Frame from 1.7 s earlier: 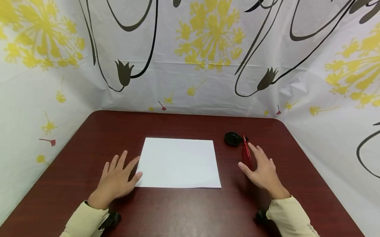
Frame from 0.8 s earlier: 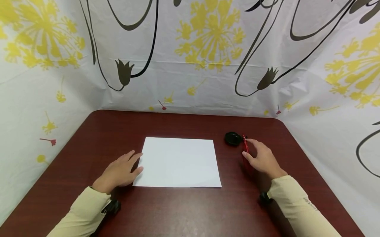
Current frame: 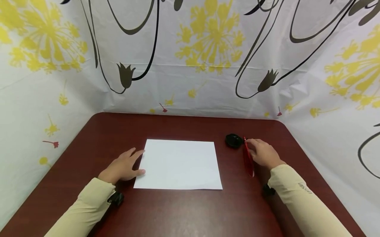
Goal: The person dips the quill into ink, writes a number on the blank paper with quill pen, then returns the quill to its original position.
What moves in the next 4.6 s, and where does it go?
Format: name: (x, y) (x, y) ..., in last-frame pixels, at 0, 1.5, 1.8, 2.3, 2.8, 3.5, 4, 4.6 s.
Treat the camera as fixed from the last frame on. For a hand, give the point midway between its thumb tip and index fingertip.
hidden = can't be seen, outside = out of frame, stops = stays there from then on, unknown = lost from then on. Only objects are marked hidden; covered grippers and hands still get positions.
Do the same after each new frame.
red feather quill pen: (249, 157) (246, 156) (247, 158) (248, 159) (248, 158) (248, 154) (249, 152) (257, 144)

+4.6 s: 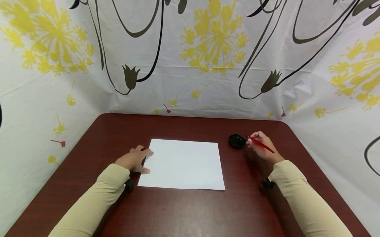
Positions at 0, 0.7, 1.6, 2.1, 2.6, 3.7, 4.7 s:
red feather quill pen: (261, 144) (269, 139) (271, 134) (268, 133) (268, 131) (263, 132) (259, 133)

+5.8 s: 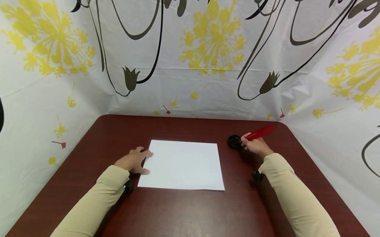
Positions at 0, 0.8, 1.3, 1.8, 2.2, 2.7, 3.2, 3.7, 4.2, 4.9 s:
red feather quill pen: (257, 134) (255, 131) (246, 130) (240, 130) (234, 131) (226, 132) (221, 133) (213, 135) (207, 136) (201, 136)
right hand: (245, 140) (242, 138) (235, 137) (228, 135) (221, 135) (214, 137) (208, 138) (201, 140) (195, 141) (190, 140)

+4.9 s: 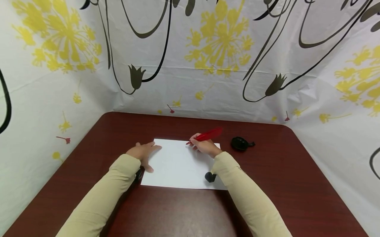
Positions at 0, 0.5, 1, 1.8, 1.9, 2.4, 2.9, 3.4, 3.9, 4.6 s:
red feather quill pen: (205, 136) (201, 136) (199, 136) (196, 136) stops
right hand: (193, 141) (191, 140) (188, 140) stops

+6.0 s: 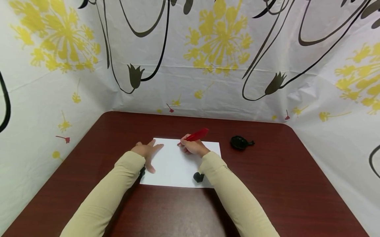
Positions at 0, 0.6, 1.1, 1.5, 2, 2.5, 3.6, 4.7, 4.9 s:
red feather quill pen: (194, 137) (194, 138) (194, 139) (194, 140) (193, 142) (193, 143) (194, 146) (194, 150) (194, 151)
right hand: (184, 142) (183, 143) (183, 145) (183, 146) (183, 148) (182, 150) (182, 154) (182, 160) (182, 160)

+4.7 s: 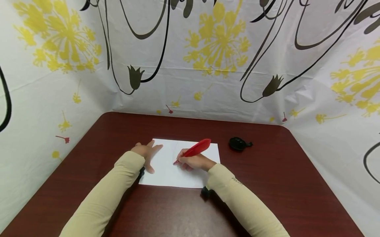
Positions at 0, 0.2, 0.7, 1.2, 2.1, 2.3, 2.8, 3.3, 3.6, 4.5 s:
red feather quill pen: (193, 151) (193, 151) (194, 153) (194, 154) (196, 157) (196, 158) (197, 160) (199, 162) stops
right hand: (180, 160) (181, 161) (181, 163) (182, 165) (183, 169) (184, 170) (185, 172) (186, 176) (186, 177) (189, 178)

